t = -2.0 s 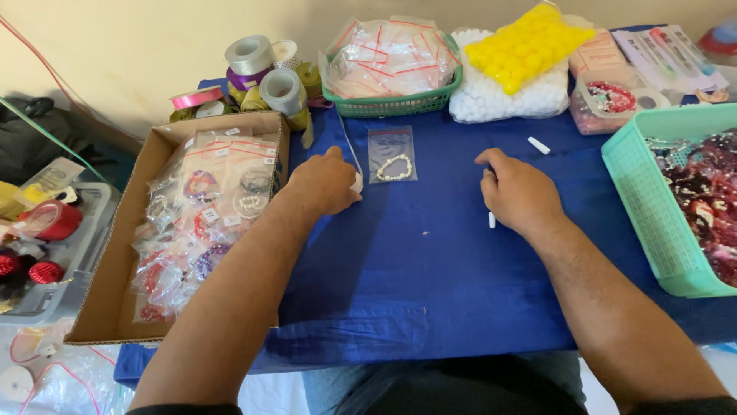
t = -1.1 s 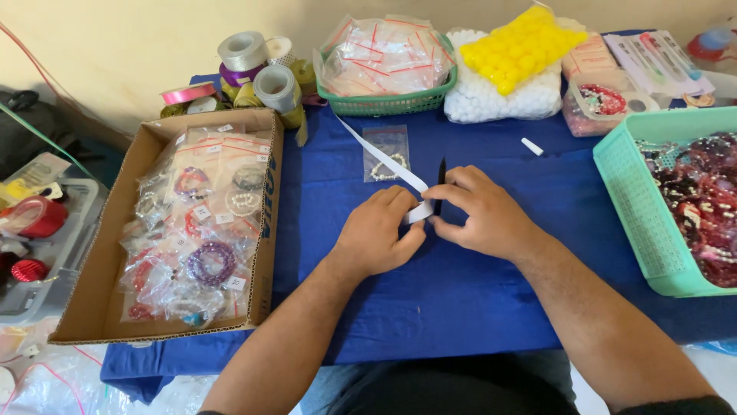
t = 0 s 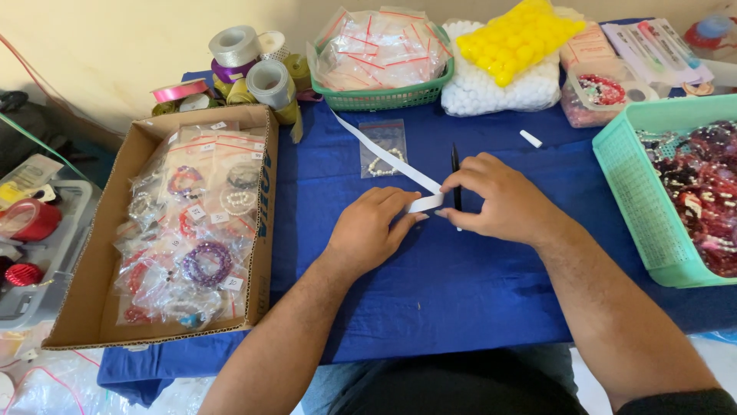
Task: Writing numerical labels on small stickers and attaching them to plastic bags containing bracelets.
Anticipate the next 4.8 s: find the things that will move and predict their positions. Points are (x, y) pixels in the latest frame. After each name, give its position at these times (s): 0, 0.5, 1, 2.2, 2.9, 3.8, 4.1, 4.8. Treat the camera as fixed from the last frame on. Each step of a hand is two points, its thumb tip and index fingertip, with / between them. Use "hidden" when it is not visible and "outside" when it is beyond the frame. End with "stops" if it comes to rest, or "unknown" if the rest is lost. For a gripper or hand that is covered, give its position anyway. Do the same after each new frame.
white label sticker roll: (424, 205) (418, 205) (414, 207) (411, 208) (412, 208) (414, 205) (413, 203) (410, 196)
black marker pen: (456, 188) (494, 187) (476, 211) (462, 216) (467, 216) (479, 197) (482, 184) (483, 171)
left hand: (421, 217)/(415, 201) (417, 216)/(414, 198) (417, 216)/(416, 200) (412, 219)/(415, 198) (412, 217)/(415, 199) (416, 217)/(416, 197) (419, 216)/(414, 194) (407, 212)/(412, 188)
right hand: (447, 217)/(449, 193) (477, 176)/(472, 187) (442, 210)/(434, 204) (433, 211)/(433, 205) (436, 210)/(436, 206) (449, 179)/(450, 167) (494, 174)/(480, 152) (412, 211)/(424, 189)

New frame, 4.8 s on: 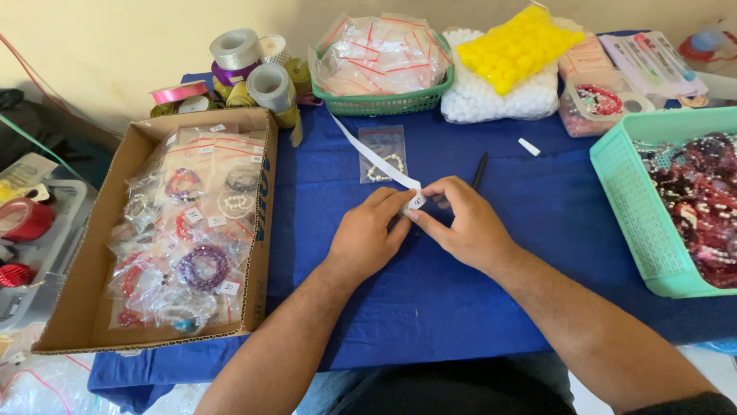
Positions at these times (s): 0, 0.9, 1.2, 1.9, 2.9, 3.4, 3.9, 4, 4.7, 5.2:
white label sticker roll: (412, 201) (412, 192) (401, 185) (330, 167) (330, 176) stops
zip bag with white pearl bracelet: (382, 154) (382, 154) (382, 154) (382, 154) (414, 184) (415, 198) (415, 203) (415, 203) (423, 203) (406, 195)
small numbered sticker: (417, 202) (420, 200) (418, 201) (421, 185) (436, 181) (432, 187) (435, 184) (436, 184) (439, 182) (427, 172)
left hand: (408, 217)/(413, 194) (410, 213)/(413, 195) (401, 200)/(398, 188) (342, 175)/(333, 170) (410, 197)/(404, 194) (409, 190)/(407, 190) (408, 191)/(411, 189) (409, 191)/(416, 189) (412, 193)/(427, 197) (395, 184)/(404, 191)
right hand: (413, 216)/(425, 194) (423, 206)/(433, 198) (421, 212)/(430, 205) (423, 209)/(427, 193) (443, 185)/(448, 182) (447, 184)/(441, 182) (450, 181)/(449, 182) (450, 182)/(450, 183) (448, 184)/(465, 179) (464, 171)/(477, 165)

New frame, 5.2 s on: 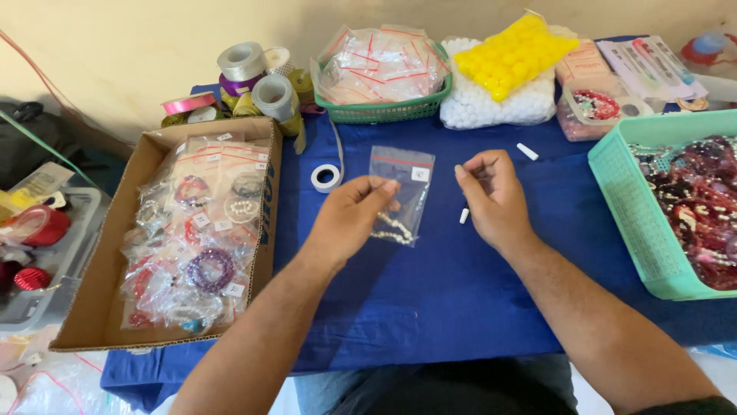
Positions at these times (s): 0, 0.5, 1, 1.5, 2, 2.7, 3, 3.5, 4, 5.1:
black marker pen: (466, 210) (477, 191) (522, 151) (565, 129) (579, 107) (488, 162) (470, 171) (462, 176) (458, 181) (555, 149)
white marker cap: (527, 151) (527, 151) (535, 155) (542, 158) (530, 144) (432, 169) (422, 172) (434, 175) (435, 179) (551, 129)
zip bag with white pearl bracelet: (398, 196) (194, 195) (230, 192) stops
left hand: (390, 186)/(398, 193) (211, 187)/(168, 168) (413, 148)/(402, 132) (526, 164)/(524, 154) (540, 161)/(505, 150) (423, 179)/(419, 176) (410, 173)/(412, 172) (421, 178)/(424, 177) (423, 176)/(423, 182) (433, 193)/(428, 181)
right hand: (458, 173)/(470, 168) (460, 185)/(481, 173) (515, 149)/(541, 132) (559, 130)/(568, 123) (573, 122)/(578, 123) (493, 161)/(492, 158) (475, 170)/(474, 167) (464, 177)/(464, 174) (461, 178)/(463, 178) (552, 156)/(565, 154)

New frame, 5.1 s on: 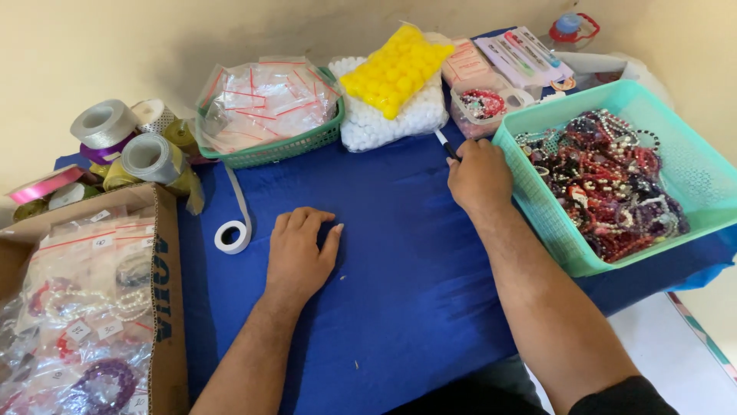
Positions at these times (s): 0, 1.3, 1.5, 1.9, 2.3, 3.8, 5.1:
silver and dark bead bracelet: hidden hidden hidden (601, 100) (408, 207) (357, 257) (354, 248)
left hand: (337, 228)/(330, 217) (330, 230)/(312, 247) (329, 231)/(311, 249) (338, 230)/(319, 246) (354, 233)/(338, 209) (307, 128)/(293, 109) (348, 168)/(351, 168)
right hand: (449, 161)/(461, 157) (584, 134)/(598, 127) (581, 137)/(597, 134) (612, 91)/(621, 91) (410, 195)/(411, 189) (358, 247)/(361, 238) (379, 187)/(381, 172)

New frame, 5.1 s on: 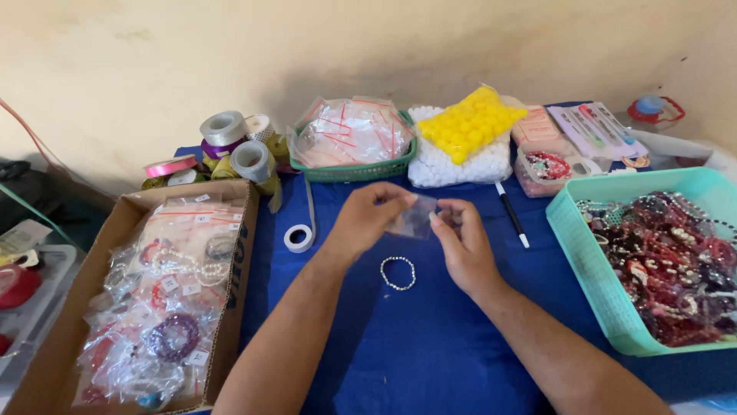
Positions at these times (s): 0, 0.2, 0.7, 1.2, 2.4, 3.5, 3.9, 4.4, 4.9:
silver and dark bead bracelet: (398, 273) (398, 273) (398, 273) (398, 273) (402, 270) (379, 275) (399, 288) (384, 299) (379, 302)
clear zip bag with red seal: (415, 217) (398, 267) (396, 281) (391, 294) (382, 297) (381, 277) (399, 280) (387, 279) (383, 283)
left hand: (407, 200)/(409, 200) (398, 248)/(401, 249) (380, 267)/(385, 265) (383, 273)/(389, 268) (385, 272)/(381, 259) (374, 261)/(373, 247) (397, 288)/(392, 270) (367, 254)/(376, 259) (361, 251)/(373, 254)
right hand: (432, 222)/(436, 209) (408, 251)/(401, 237) (394, 261)/(407, 270) (397, 253)/(415, 270) (411, 257)/(405, 259) (403, 259)/(404, 250) (413, 234)/(414, 246) (403, 244)/(402, 254) (397, 248)/(398, 257)

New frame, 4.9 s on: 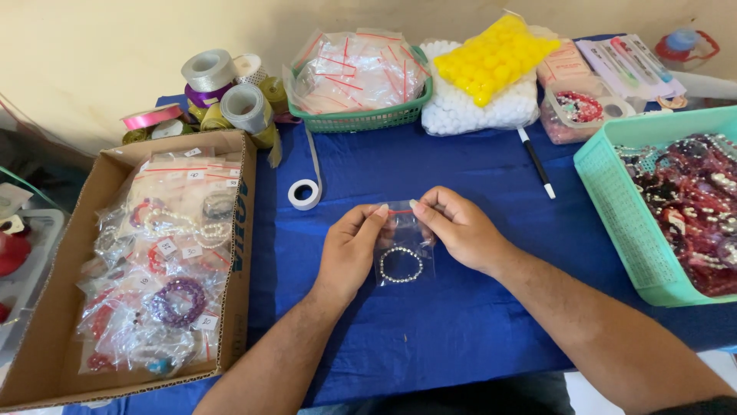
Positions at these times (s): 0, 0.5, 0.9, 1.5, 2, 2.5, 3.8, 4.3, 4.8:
silver and dark bead bracelet: (401, 264) (405, 264) (402, 265) (402, 275) (407, 277) (409, 275) (402, 246) (420, 200) (417, 179)
clear zip bag with red seal: (404, 244) (407, 243) (405, 245) (405, 255) (411, 257) (413, 255) (402, 233) (420, 188) (417, 169)
left hand: (380, 212)/(393, 214) (379, 210)/(386, 215) (378, 210)/(385, 213) (392, 221)/(400, 223) (393, 218)/(406, 223) (392, 218)/(401, 223) (377, 213)/(364, 191) (394, 220)/(371, 187) (405, 232)/(398, 204)
right hand: (419, 207)/(419, 217) (421, 205)/(423, 214) (421, 207)/(423, 217) (414, 222)/(416, 228) (411, 222)/(411, 226) (411, 223)/(412, 224) (418, 215)/(416, 189) (426, 210)/(417, 185) (442, 166)/(437, 140)

